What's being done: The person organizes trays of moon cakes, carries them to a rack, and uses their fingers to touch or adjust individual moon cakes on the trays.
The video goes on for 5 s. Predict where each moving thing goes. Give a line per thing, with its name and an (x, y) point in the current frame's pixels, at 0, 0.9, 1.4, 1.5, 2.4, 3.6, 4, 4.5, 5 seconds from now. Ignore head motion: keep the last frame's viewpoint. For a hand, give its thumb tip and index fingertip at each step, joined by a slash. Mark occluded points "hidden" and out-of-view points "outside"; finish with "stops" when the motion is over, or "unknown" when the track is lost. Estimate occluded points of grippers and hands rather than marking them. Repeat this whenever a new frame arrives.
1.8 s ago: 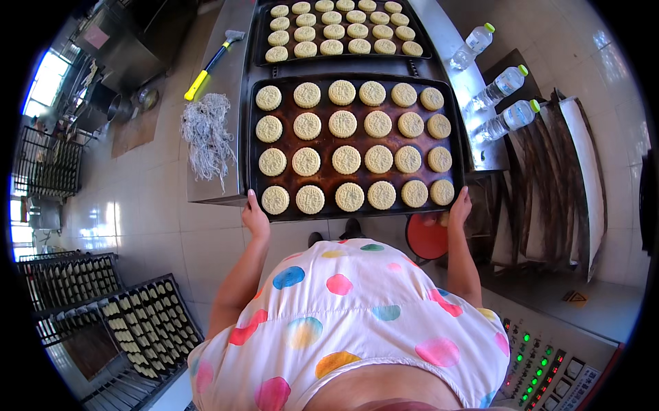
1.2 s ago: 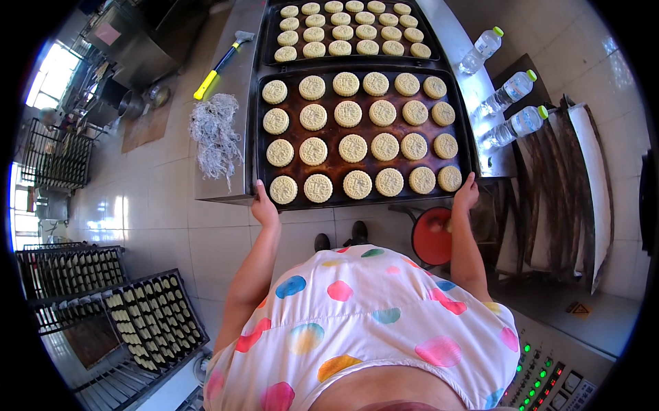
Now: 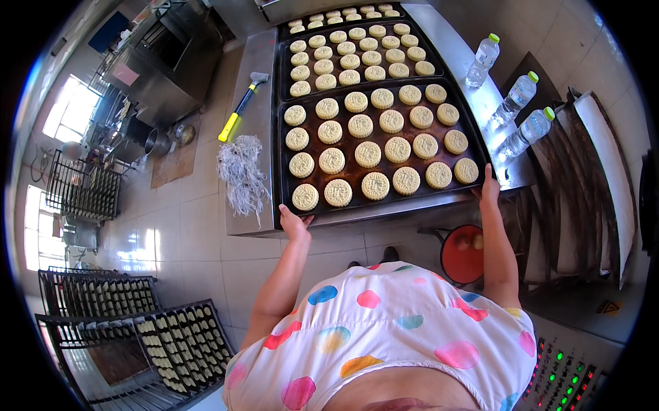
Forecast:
black baking tray of moon cakes: (379, 146) (368, 133) stops
left hand: (280, 205)/(291, 205) (311, 230)/(325, 236) (316, 304)/(318, 310) (319, 306)/(322, 311) (203, 359)/(208, 354) unknown
right hand: (489, 163)/(480, 174) (462, 205)/(451, 212) (429, 250)/(431, 254) (430, 247)/(432, 252) (257, 274)/(262, 274) unknown

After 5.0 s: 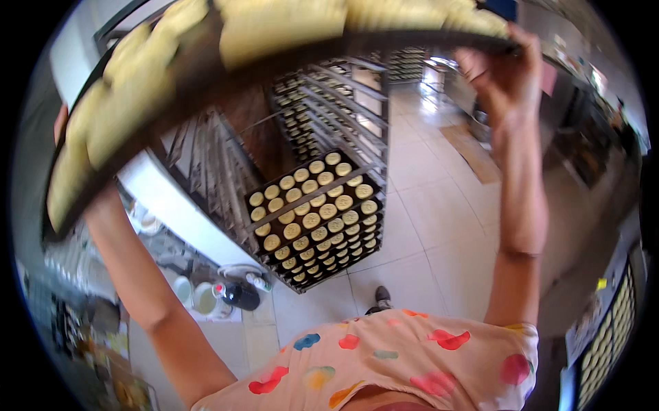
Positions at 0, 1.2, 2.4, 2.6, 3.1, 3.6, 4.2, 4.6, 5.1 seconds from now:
black baking tray of moon cakes: (263, 51) (97, 374) outside outside (423, 410) (421, 402) (429, 405) (438, 405) (433, 390)
left hand: (56, 114)/(94, 74) (307, 30)/(344, 54) (313, 95)/(325, 147) (307, 136)/(322, 177) (320, 149)/(331, 190) (324, 155)/(335, 195) (323, 155)/(335, 197) (324, 157)/(331, 203) (320, 159)/(328, 208)

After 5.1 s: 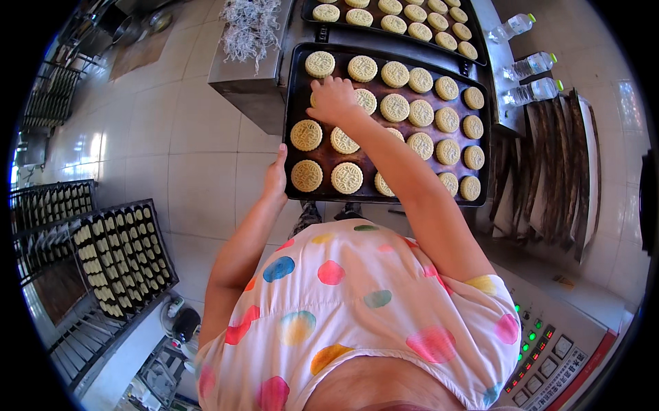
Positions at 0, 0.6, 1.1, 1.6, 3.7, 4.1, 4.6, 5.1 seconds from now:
right hand: (312, 110)/(320, 89) (331, 104)/(340, 80) (353, 113)/(359, 94) (376, 114)/(388, 89) (380, 85)/(383, 83) (461, 206)/(464, 207) (361, 77)/(370, 57) (352, 78)/(358, 57)

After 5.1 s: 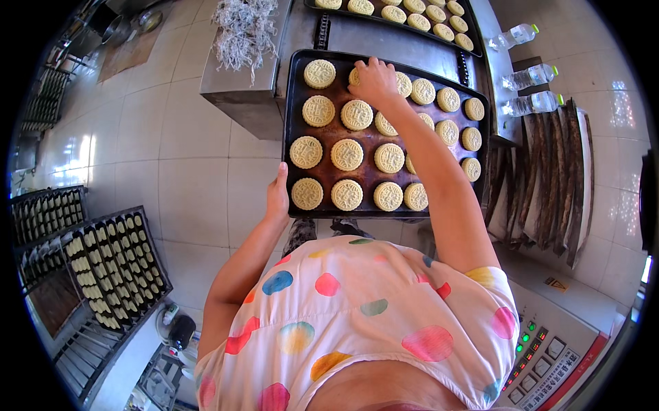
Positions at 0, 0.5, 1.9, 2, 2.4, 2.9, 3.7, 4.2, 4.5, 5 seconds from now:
black baking tray of moon cakes: (389, 137) (390, 138) (387, 142) (389, 140) (387, 140) (395, 141) (400, 91) (401, 75) stops
left hand: (282, 165)/(297, 171) (282, 163)/(295, 168) (277, 162)/(289, 167) (277, 162)/(289, 166) (274, 162)/(286, 165) (275, 161)/(288, 161) (274, 103)/(269, 114) (275, 82)/(268, 100) (275, 108)/(284, 116) (300, 124)/(293, 117)
right hand: (353, 88)/(359, 66) (386, 86)/(398, 63) (414, 184)/(421, 184) (410, 183)/(416, 183) (447, 218)/(446, 217) (467, 226)/(452, 220) (472, 167)/(454, 158) (471, 148)/(449, 141) (466, 153)/(445, 148) (464, 153)/(460, 154)

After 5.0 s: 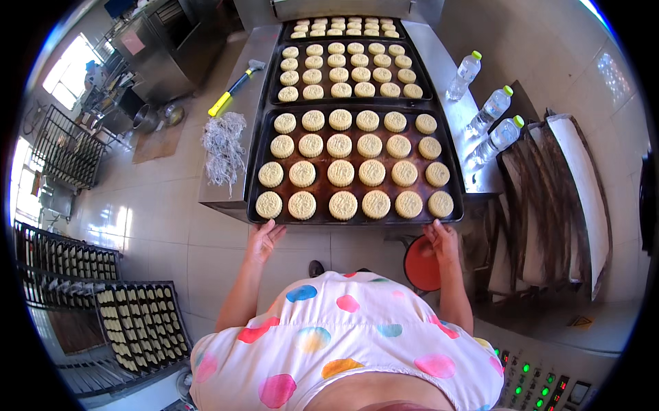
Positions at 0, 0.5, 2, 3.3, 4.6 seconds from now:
black baking tray of moon cakes: (355, 160) (354, 151) (357, 146) (356, 139) (360, 134)
left hand: (273, 222)/(271, 216) (281, 217)/(283, 211) (277, 208)/(280, 203) (276, 195)/(278, 192) (280, 196)/(279, 189)
right hand: (436, 222)/(435, 223) (440, 208)/(438, 210) (436, 204)/(436, 197) (433, 195)/(435, 191) (425, 189)/(426, 182)

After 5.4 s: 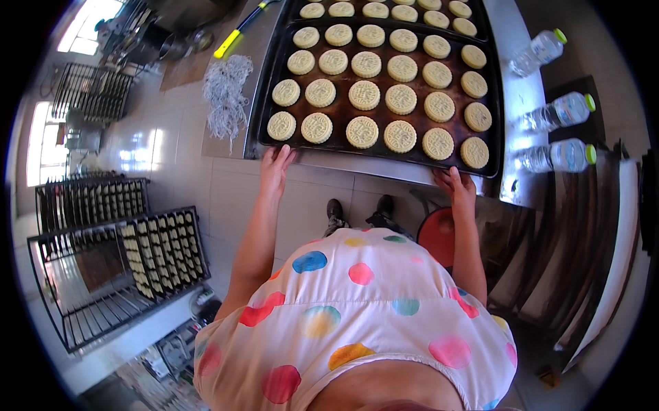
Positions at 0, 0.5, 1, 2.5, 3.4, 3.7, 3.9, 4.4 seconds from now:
black baking tray of moon cakes: (383, 85) (370, 91) (370, 91) hidden hidden hidden hidden hidden
black baking tray of moon cakes: (142, 259) (142, 259) (142, 259) (142, 259) (147, 265) (152, 263) (155, 262) (168, 268)
left hand: (286, 148)/(286, 146) (303, 148)/(300, 144) (244, 240)/(250, 237) (166, 295)/(168, 293) (171, 308)/(174, 301) (165, 307)/(175, 301) (169, 306)/(181, 303) (179, 315)/(190, 310)
right hand: (453, 169)/(449, 165) (433, 164)/(426, 166) (296, 194)/(295, 194) (147, 229)/(150, 229) (148, 214)/(152, 217) (141, 209)/(150, 211) (143, 210)/(154, 205) (161, 211)/(176, 207)

